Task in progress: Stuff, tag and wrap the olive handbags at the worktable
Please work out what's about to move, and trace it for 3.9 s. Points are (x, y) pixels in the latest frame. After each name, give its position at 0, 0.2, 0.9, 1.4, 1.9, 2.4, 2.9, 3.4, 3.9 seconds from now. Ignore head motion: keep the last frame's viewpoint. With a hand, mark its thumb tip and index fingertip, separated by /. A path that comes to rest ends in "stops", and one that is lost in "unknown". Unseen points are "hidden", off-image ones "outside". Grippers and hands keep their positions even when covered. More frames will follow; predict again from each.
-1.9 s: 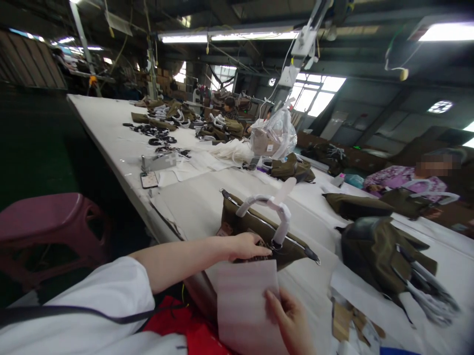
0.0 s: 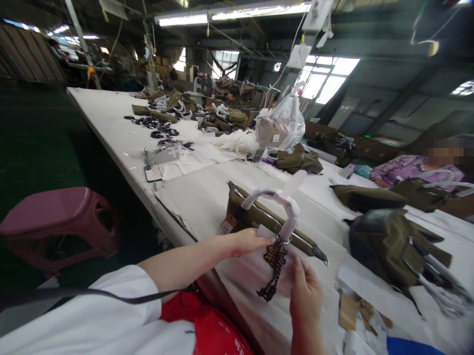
dark knotted tassel charm: (274, 263) (273, 263) (271, 263) (263, 267) (252, 271) (246, 271) hidden hidden hidden
white wrapping sheet: (265, 268) (265, 269) (269, 274) (267, 273) (258, 274) (254, 271) (245, 275) (250, 273) (255, 270)
left hand: (278, 244)/(278, 243) (278, 241)/(276, 241) (282, 250)/(279, 243) (281, 253)/(281, 248) (285, 253)/(282, 249) (277, 253)/(280, 247) (279, 259)/(273, 252) (281, 267)/(274, 247) (282, 253)/(273, 258)
right hand: (296, 260)/(290, 256) (293, 260)/(290, 259) (289, 267)/(294, 281) (279, 251)/(278, 254) (285, 253)/(276, 252) (276, 243)/(279, 259) (274, 242)/(281, 258) (279, 244)/(281, 262) (284, 245)/(279, 262)

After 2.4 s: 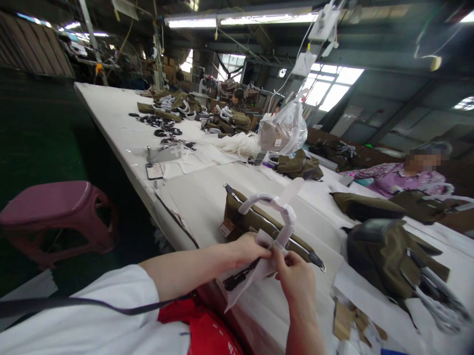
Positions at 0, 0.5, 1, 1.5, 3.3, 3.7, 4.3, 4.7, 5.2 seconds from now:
white wrapping sheet: (250, 274) (242, 278) (247, 276) (252, 273) (261, 270) (259, 265) (253, 270) (253, 270) (253, 277)
left hand: (275, 257)/(278, 252) (276, 263)/(270, 256) (278, 272)/(271, 252) (280, 257)/(270, 262) (284, 256)/(275, 260) (281, 251)/(274, 259) (278, 249)/(273, 261) (278, 248)/(269, 259) (274, 236)/(278, 262)
right hand: (274, 247)/(276, 264) (272, 246)/(278, 263) (277, 248)/(278, 266) (281, 249)/(276, 266) outside (376, 345)/(374, 347) (278, 251)/(279, 266) (275, 250)/(279, 267) (279, 257)/(275, 274)

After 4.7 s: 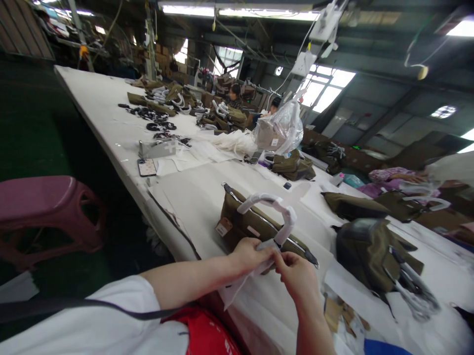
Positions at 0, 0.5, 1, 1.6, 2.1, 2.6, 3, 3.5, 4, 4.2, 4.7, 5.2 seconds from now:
white wrapping sheet: (250, 271) (250, 277) (246, 286) (262, 255) (262, 251) (244, 248) (245, 250) (244, 250) (249, 251) (249, 252) (247, 256) (251, 264)
left hand: (276, 249)/(266, 259) (272, 237)/(275, 262) (265, 264)/(267, 278) (249, 266)/(253, 241) (248, 266)/(259, 249) (227, 253)/(227, 233) (224, 249)/(236, 249) (218, 253)/(231, 258) (221, 265)/(229, 271) (220, 264)/(231, 267) (237, 266)/(233, 264) (244, 275)/(237, 284)
right hand: (273, 251)/(276, 267) (276, 258)/(271, 274) (274, 260)/(272, 281) (253, 255)/(251, 270) (260, 247)/(253, 258) (262, 240)/(255, 245) (262, 241)/(256, 251) (243, 251)/(240, 257) (243, 246)/(241, 251) (243, 248)/(241, 254) (242, 251)/(242, 264) (280, 297)/(273, 290)

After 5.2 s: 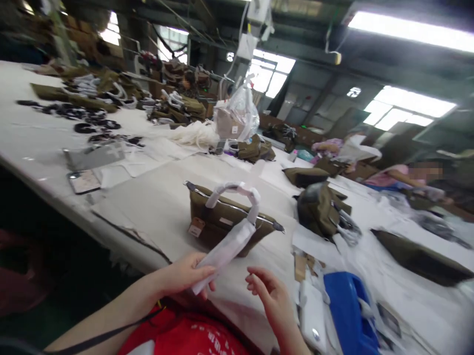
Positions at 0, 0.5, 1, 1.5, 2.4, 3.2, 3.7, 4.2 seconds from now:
white wrapping sheet: (224, 254) (226, 255) (229, 255) (234, 250) (233, 246) (230, 253) stops
left hand: (217, 269)/(214, 279) (224, 269)/(218, 283) (230, 268)/(224, 281) (232, 266)/(226, 273) (229, 272)/(228, 274) (226, 255)/(227, 251) (225, 258)/(227, 254) (176, 222)/(184, 219)
right hand: (254, 275)/(249, 270) (399, 354)/outside outside unknown

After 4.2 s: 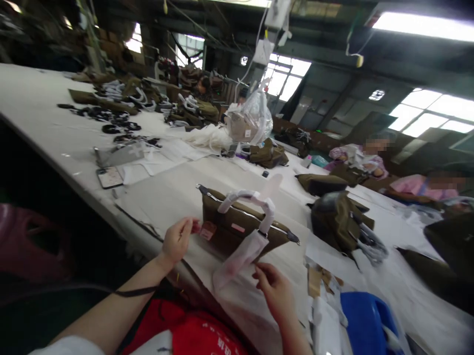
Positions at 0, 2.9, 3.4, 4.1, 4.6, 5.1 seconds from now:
olive handbag with wrapped handles: hidden hidden (460, 245) (236, 284) (254, 296) (269, 293)

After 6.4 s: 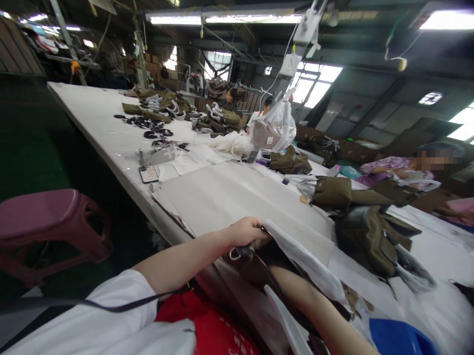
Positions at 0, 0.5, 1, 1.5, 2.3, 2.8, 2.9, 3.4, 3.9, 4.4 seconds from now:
olive handbag with wrapped handles: (285, 291) (279, 272) (248, 278) (248, 278) (248, 278) (248, 278) (248, 278) (248, 278) (255, 263) (279, 249)
coiled black shoulder strap: hidden (284, 242) (260, 211) (237, 208) (234, 218) (232, 231) (235, 233) (233, 232) (220, 215) hidden
left hand: (278, 236)/(276, 234) (263, 232)/(261, 224) (254, 228)/(254, 198) (232, 207)/(237, 214) (230, 214)/(233, 225) (233, 226)/(229, 216) (245, 259)/(249, 227) (243, 246)/(251, 240) (233, 220)/(237, 215) (257, 239)/(266, 238)

